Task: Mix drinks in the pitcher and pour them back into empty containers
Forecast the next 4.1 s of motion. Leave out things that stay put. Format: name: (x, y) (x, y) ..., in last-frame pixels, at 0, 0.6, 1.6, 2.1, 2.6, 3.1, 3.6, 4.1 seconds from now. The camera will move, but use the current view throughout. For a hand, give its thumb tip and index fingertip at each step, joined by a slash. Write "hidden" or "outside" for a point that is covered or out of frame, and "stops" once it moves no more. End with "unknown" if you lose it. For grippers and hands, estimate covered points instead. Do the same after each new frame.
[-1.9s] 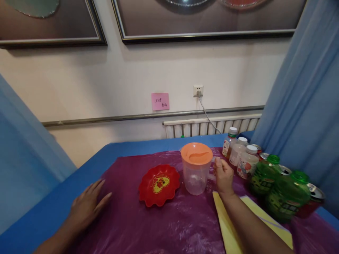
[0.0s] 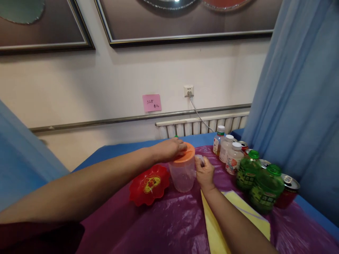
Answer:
orange pitcher lid: (184, 152) (184, 151) (102, 202) (105, 205) stops
red scalloped plate: (150, 186) (150, 186) (150, 186) (150, 186) (152, 185) (137, 170) (153, 136) (169, 129)
left hand: (184, 154)/(183, 155) (182, 152)/(182, 153) (102, 210)/(102, 201) (121, 207)/(119, 208) (136, 192)/(135, 199) (120, 174)/(113, 182) (135, 135)/(129, 140) (151, 123)/(154, 128)

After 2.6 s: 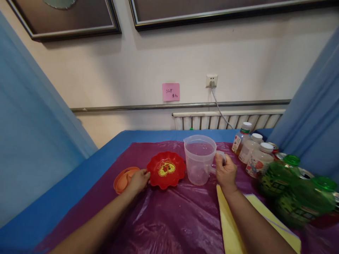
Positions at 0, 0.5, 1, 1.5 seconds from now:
red scalloped plate: (166, 169) (154, 153) (175, 122) (192, 117)
left hand: (152, 174)/(150, 179) (139, 155)/(133, 161) (155, 120)/(150, 124) (172, 108)/(174, 114)

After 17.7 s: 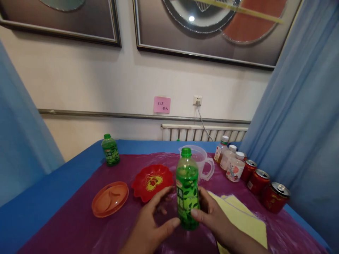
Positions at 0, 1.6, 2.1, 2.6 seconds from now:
green tea bottle: (188, 190) (103, 155) stops
clear juice bottle with peach label: (236, 167) (236, 167) (233, 163) (213, 197)
white bottle cap: (240, 155) (240, 155) (237, 152) (215, 176)
right hand: (191, 214)/(185, 190) (234, 173)/(241, 170) (227, 166)/(236, 167) (212, 212)/(211, 188)

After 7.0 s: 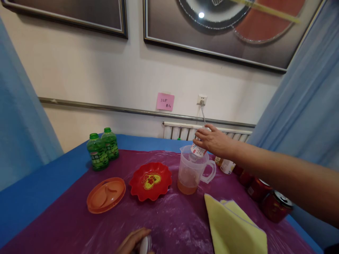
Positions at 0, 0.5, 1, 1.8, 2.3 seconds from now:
clear juice bottle with peach label: (199, 147) (202, 147) (220, 144) (192, 195) (191, 202)
white bottle cap: hidden hidden (155, 213) (181, 189) (185, 195)
right hand: (201, 143)/(195, 143) (209, 143)/(201, 141) (216, 154)/(221, 142) (187, 208)/(194, 185) (185, 222)/(186, 191)

